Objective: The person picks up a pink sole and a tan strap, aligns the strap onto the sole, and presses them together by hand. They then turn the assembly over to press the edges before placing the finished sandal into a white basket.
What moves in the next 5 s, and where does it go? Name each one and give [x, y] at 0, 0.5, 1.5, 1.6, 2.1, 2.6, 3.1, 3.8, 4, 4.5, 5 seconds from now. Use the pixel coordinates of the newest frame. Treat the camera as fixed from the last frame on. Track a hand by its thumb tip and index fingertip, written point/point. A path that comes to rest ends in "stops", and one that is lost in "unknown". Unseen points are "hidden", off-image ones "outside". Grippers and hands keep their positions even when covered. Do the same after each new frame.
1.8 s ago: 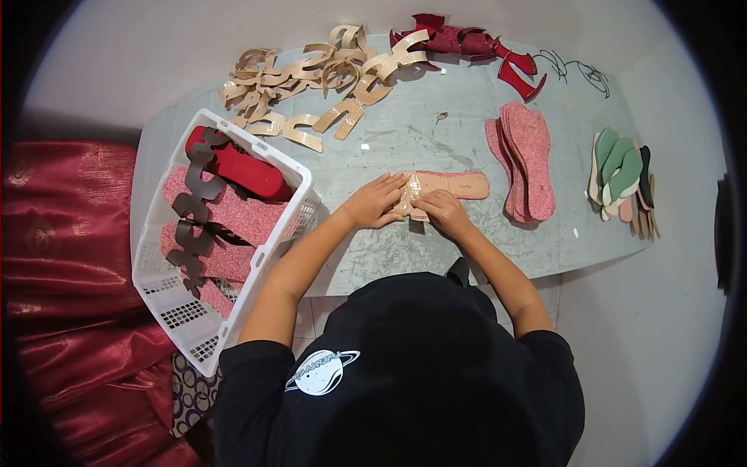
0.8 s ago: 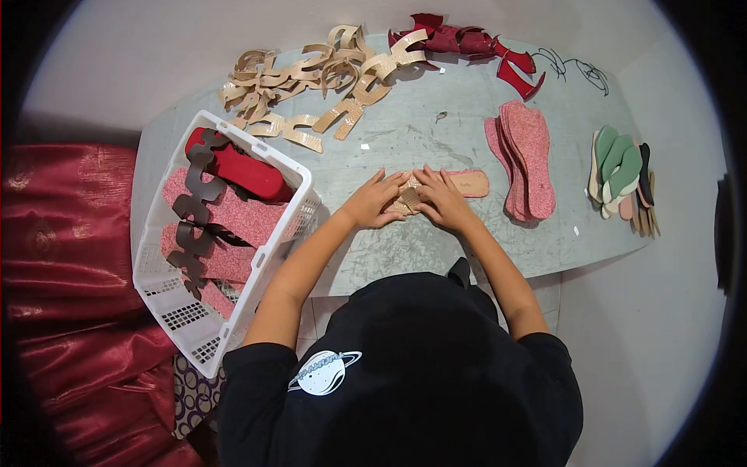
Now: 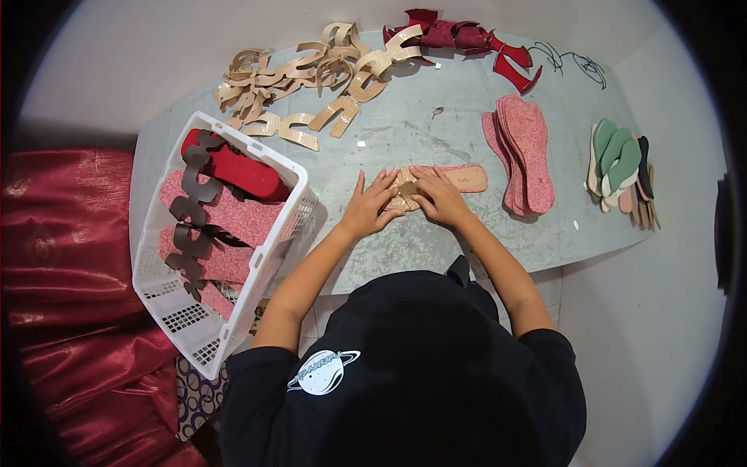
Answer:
pink sandal with tan strap: [428, 183] [428, 184] [428, 184] [429, 184] [429, 182] [431, 181] [432, 181] [433, 181] [435, 178] [430, 182] [418, 226]
left hand: [401, 216]/[395, 193] [399, 214]/[396, 193] [401, 215]/[403, 192] [402, 215]/[403, 190] [403, 210]/[403, 187] [401, 209]/[395, 185] [397, 207]/[393, 172] [395, 196]/[407, 171] [396, 195]/[410, 172] [411, 188]/[413, 169] [405, 228]/[401, 219]
right hand: [416, 199]/[420, 192] [416, 198]/[417, 189] [415, 197]/[414, 172] [415, 196]/[413, 176] [414, 211]/[409, 188] [415, 200]/[408, 185] [416, 198]/[409, 187] [417, 200]/[410, 184] [420, 198]/[414, 182] [426, 193]/[432, 178] [420, 228]/[431, 210]

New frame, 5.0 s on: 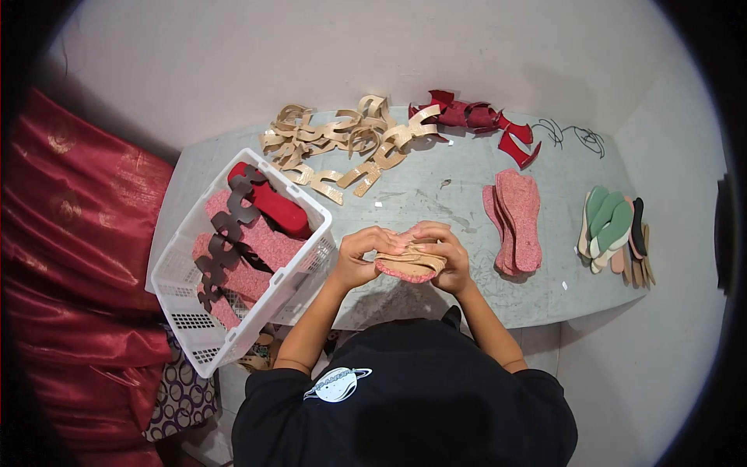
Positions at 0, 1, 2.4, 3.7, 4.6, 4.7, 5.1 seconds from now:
pink sandal with tan strap: [411, 259] [219, 317] [206, 310] [227, 310] [215, 314] [212, 308] [212, 308]
left hand: [401, 261]/[398, 252] [201, 309]/[194, 305] [160, 312]/[161, 300] [159, 310]/[158, 298] [163, 309]/[160, 298] [157, 309]/[152, 299] [180, 290]/[172, 270]
right hand: [412, 263]/[420, 246] [217, 301]/[211, 280] [191, 290]/[192, 278] [214, 293]/[214, 279] [210, 313]/[201, 286] [201, 317]/[193, 294] [209, 281]/[205, 272]

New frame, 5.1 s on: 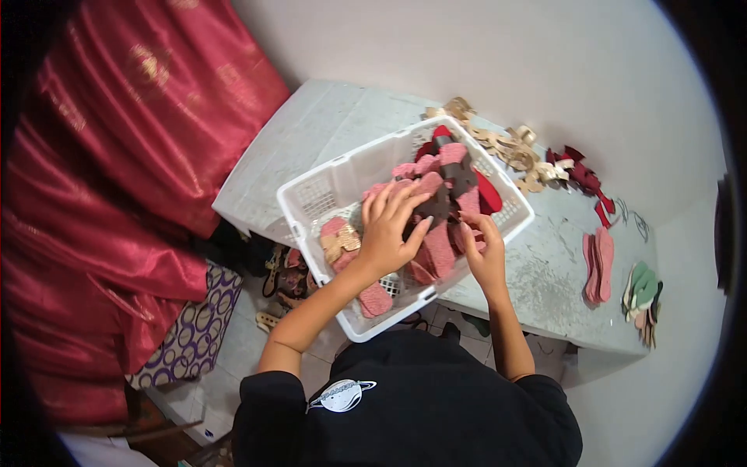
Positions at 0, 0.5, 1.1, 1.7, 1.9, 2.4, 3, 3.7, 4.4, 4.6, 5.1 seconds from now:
pink speckled sole: [605, 263] [605, 263] [605, 263] [605, 265] [606, 264] [564, 234] [559, 238] [554, 242] [569, 236] stops
tan H-shaped strap: [550, 170] [550, 170] [550, 170] [550, 170] [550, 170] [550, 170] [550, 170] [548, 174] [577, 163] [584, 180] [565, 211]
left hand: [426, 223]/[425, 196] [562, 269]/[571, 253] [582, 302]/[588, 287] [585, 294]/[587, 284] [591, 279]/[585, 275] [573, 246]/[570, 244] [559, 178]/[552, 164] [553, 180]/[559, 157] [596, 162]/[593, 159] [600, 181]/[598, 177] [582, 208]/[573, 201]
right hand: [466, 227]/[464, 216] [563, 280]/[563, 275] [597, 305]/[591, 303] [599, 296]/[594, 297] [596, 293]/[592, 293] [567, 275]/[563, 270] [558, 270]/[557, 264] [552, 271]/[552, 265] [566, 266]/[567, 260] stops

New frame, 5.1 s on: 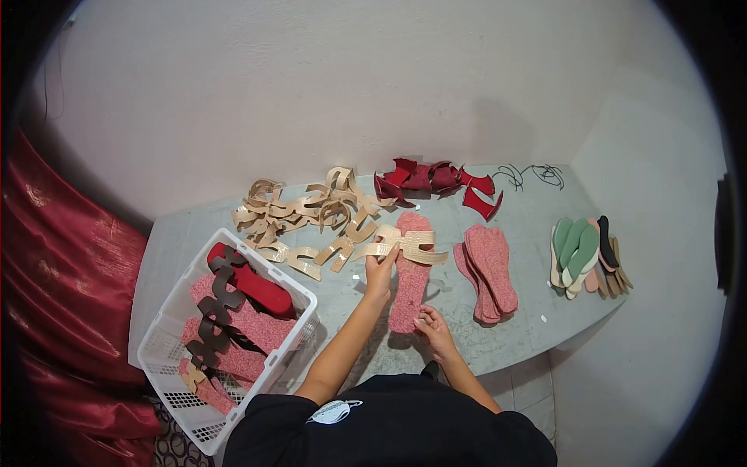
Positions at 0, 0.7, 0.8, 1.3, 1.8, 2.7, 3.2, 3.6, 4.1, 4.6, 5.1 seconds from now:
pink speckled sole: [412, 272] [401, 318] [401, 318] [397, 319] [395, 319] [395, 319] [394, 319] [394, 318] [365, 292] [365, 318] [367, 318]
tan H-shaped strap: [403, 244] [397, 291] [397, 294] [393, 294] [394, 295] [393, 295] [392, 295] [392, 295] [372, 276] [384, 312] [384, 316]
left hand: [396, 246]/[387, 240] [392, 295]/[393, 287] [393, 299]/[394, 291] [389, 306]/[386, 295] [388, 309]/[385, 297] [384, 305]/[387, 297] [384, 306]/[385, 297] [384, 304]/[384, 295] [375, 289]/[372, 281] [385, 326]/[390, 315] [380, 333]/[389, 318]
right hand: [415, 320]/[416, 308] [430, 309]/[423, 304] [431, 308]/[424, 305] [433, 308]/[429, 307] [434, 306]/[431, 305] [432, 306]/[433, 302] [433, 306]/[437, 300] [435, 306]/[438, 299] [435, 308]/[436, 302] [430, 320]/[430, 311] [419, 338]/[410, 329]

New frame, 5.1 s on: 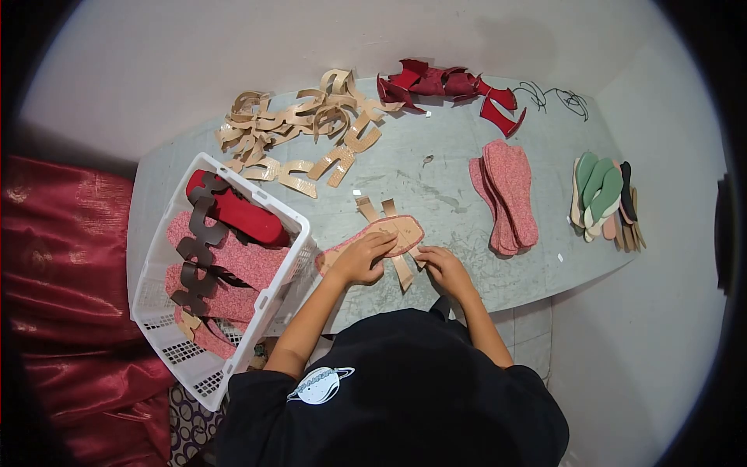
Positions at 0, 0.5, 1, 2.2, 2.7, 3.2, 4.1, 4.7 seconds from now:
left hand: [385, 260]/[396, 243] [394, 259]/[393, 245] [396, 259]/[391, 246] [396, 260]/[390, 243] [396, 259]/[390, 219] [397, 259]/[397, 227] [399, 257]/[398, 227] [399, 258]/[399, 233]
right hand: [429, 267]/[419, 257] [428, 269]/[420, 260] [428, 263]/[418, 257] [403, 236]/[400, 230] [398, 234]/[396, 215] [404, 236]/[425, 202] [406, 247]/[436, 193] [406, 248]/[438, 201]

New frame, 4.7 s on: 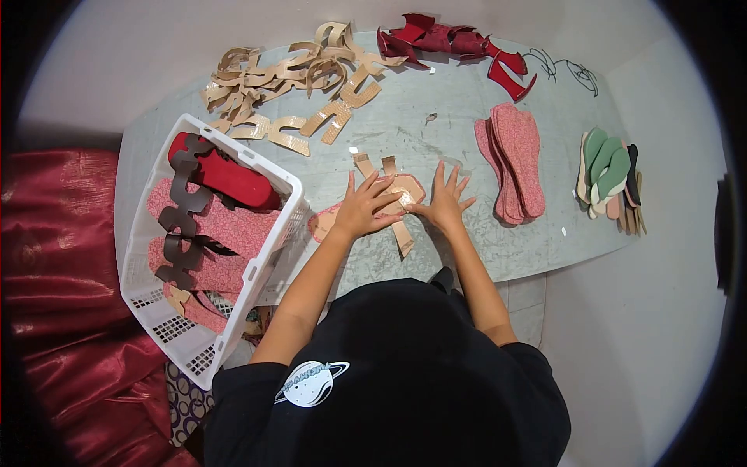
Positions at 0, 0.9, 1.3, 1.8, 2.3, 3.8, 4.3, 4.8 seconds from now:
left hand: [398, 221]/[400, 195] [399, 220]/[399, 196] [388, 181]/[374, 156] [387, 163]/[380, 165] [389, 164]/[382, 163] [392, 194]/[399, 186] [394, 205]/[403, 197] [391, 205]/[401, 195]
right hand: [406, 211]/[442, 162] [406, 213]/[399, 172] [406, 211]/[400, 174] [406, 212]/[401, 175] [405, 210]/[403, 176] [406, 215]/[407, 179] [406, 225]/[412, 189] [406, 226]/[411, 188]

